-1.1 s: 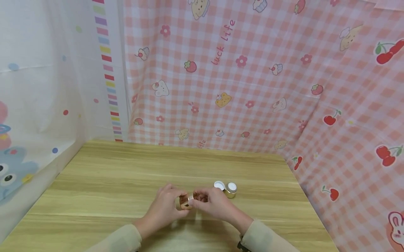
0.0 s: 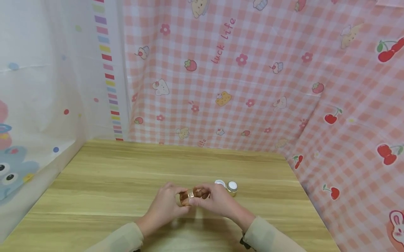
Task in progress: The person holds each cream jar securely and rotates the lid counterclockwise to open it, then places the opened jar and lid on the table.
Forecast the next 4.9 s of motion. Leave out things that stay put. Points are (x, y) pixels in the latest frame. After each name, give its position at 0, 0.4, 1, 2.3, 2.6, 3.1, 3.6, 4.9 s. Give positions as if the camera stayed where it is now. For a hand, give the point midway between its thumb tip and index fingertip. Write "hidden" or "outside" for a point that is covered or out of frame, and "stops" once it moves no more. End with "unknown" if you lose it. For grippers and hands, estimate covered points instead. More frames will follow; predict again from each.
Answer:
amber cream jar: (184, 199) (184, 199) (183, 199) (183, 203) (182, 203) (183, 204) (182, 204) (175, 188)
gold jar lid: (191, 196) (192, 197) (191, 197) (191, 200) (191, 200) (192, 201) (191, 201) (192, 187)
left hand: (189, 196) (190, 199) (189, 197) (190, 199) (191, 200) (191, 201) (190, 201) (178, 188)
right hand: (191, 192) (191, 193) (191, 193) (189, 198) (189, 197) (190, 200) (188, 199) (189, 182)

